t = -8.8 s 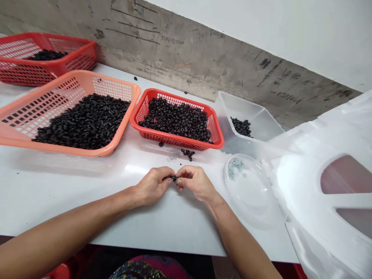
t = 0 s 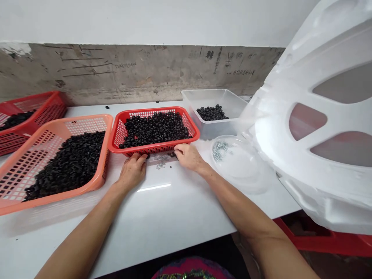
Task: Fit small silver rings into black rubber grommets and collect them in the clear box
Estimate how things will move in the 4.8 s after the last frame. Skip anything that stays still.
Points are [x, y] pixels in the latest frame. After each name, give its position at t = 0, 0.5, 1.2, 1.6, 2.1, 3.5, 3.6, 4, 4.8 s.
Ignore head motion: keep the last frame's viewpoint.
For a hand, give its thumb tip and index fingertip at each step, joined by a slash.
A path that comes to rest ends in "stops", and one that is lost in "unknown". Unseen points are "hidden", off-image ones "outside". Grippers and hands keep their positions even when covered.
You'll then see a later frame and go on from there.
black rubber grommet: [148, 157] [150, 163] [149, 164] [148, 165] [153, 171] [150, 169] [151, 170] [152, 172] [157, 175]
left hand: [144, 162]/[147, 156] [146, 164]/[148, 164] [158, 176]/[163, 177] [150, 168]/[150, 161] [152, 172]/[152, 166] [150, 171]/[150, 166] [150, 171]/[150, 166] [151, 173]/[151, 167] [155, 176]/[157, 172]
right hand: [175, 153]/[171, 157] [165, 166]/[163, 170] [164, 167]/[163, 171] [165, 166]/[162, 168] [161, 170]/[160, 172] [179, 153]/[179, 156] [178, 155]/[179, 157] [178, 158]/[176, 159] [161, 173]/[157, 172]

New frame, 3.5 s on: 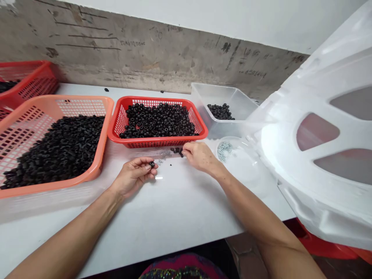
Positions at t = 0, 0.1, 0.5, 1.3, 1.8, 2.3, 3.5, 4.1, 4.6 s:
black rubber grommet: [152, 164] [153, 165] [154, 167] [158, 171] [160, 172] [160, 173] [164, 179] [163, 180] [167, 169]
left hand: [154, 167]/[153, 161] [153, 167]/[153, 161] [155, 169]/[155, 163] [159, 173]/[160, 168] [161, 174]/[161, 169] [161, 176]/[162, 172] [164, 181]/[169, 182] [158, 180]/[167, 175] [157, 173]/[162, 166]
right hand: [185, 150]/[185, 154] [183, 153]/[183, 154] [182, 155]/[179, 156] [165, 171]/[161, 169] [167, 172]/[165, 174] [169, 173]/[164, 179] [165, 182]/[163, 176] [165, 186]/[157, 183] [170, 172]/[162, 165]

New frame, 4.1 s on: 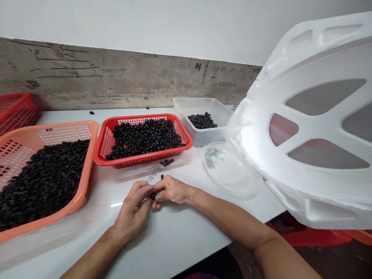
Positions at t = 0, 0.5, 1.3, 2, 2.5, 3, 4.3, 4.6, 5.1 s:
black rubber grommet: [153, 196] [156, 184] hidden hidden hidden hidden hidden hidden hidden
handful of black rubber grommets: hidden hidden hidden [151, 142] [153, 127] hidden [124, 183] [129, 180] [134, 181]
left hand: [148, 197]/[157, 190] [146, 190]/[151, 182] [139, 185]/[142, 179] [124, 175]/[122, 168] [112, 171]/[114, 167] [108, 172]/[117, 167] unknown
right hand: [155, 202]/[148, 200] [158, 187]/[150, 181] [160, 139]/[158, 132] [149, 144]/[150, 143] [148, 130]/[143, 129] [115, 194]/[113, 187] [130, 165]/[124, 173] [163, 167]/[156, 167] [161, 175]/[157, 176]

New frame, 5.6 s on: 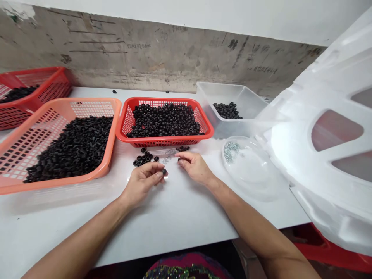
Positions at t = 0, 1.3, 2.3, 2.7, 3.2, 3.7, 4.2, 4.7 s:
black rubber grommet: [164, 172] [158, 169] [156, 166] [156, 167] [157, 166] [158, 167] [159, 169] [156, 167]
left hand: [163, 172]/[164, 167] [159, 168]/[160, 164] [156, 166]/[157, 161] [156, 166]/[157, 161] [157, 165]/[158, 161] [159, 166]/[160, 162] [161, 168]/[161, 165] [157, 166]/[158, 162]
right hand: [180, 161]/[174, 158] [185, 161]/[175, 161] [175, 156]/[171, 158] [174, 155]/[170, 157] [172, 156]/[168, 157] [174, 152]/[169, 152] [174, 156]/[171, 156] [182, 167]/[176, 167]

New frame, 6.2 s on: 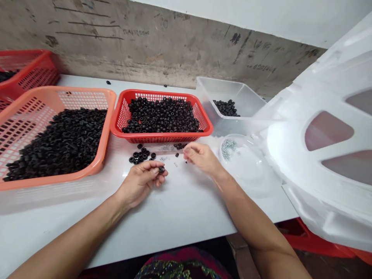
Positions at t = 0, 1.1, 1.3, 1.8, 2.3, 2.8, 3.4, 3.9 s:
black rubber grommet: [162, 169] [160, 170] [160, 170] [161, 170] [162, 170] [163, 171] [164, 176] [166, 176]
small black rubber plug: [177, 154] [183, 156] [182, 157] [174, 163] [168, 169] [166, 172] [167, 175] [169, 176]
left hand: [162, 170]/[164, 165] [162, 171]/[161, 166] [162, 171]/[162, 165] [164, 171]/[164, 166] [164, 171]/[163, 167] [162, 174]/[167, 170] [163, 179]/[168, 178] [164, 177]/[170, 178]
right hand: [181, 153]/[183, 158] [181, 160]/[184, 155] [181, 161]/[178, 153] [174, 164]/[170, 162] [171, 170]/[170, 171] [171, 173]/[167, 177] [170, 175]/[167, 177] [167, 178]/[169, 176]

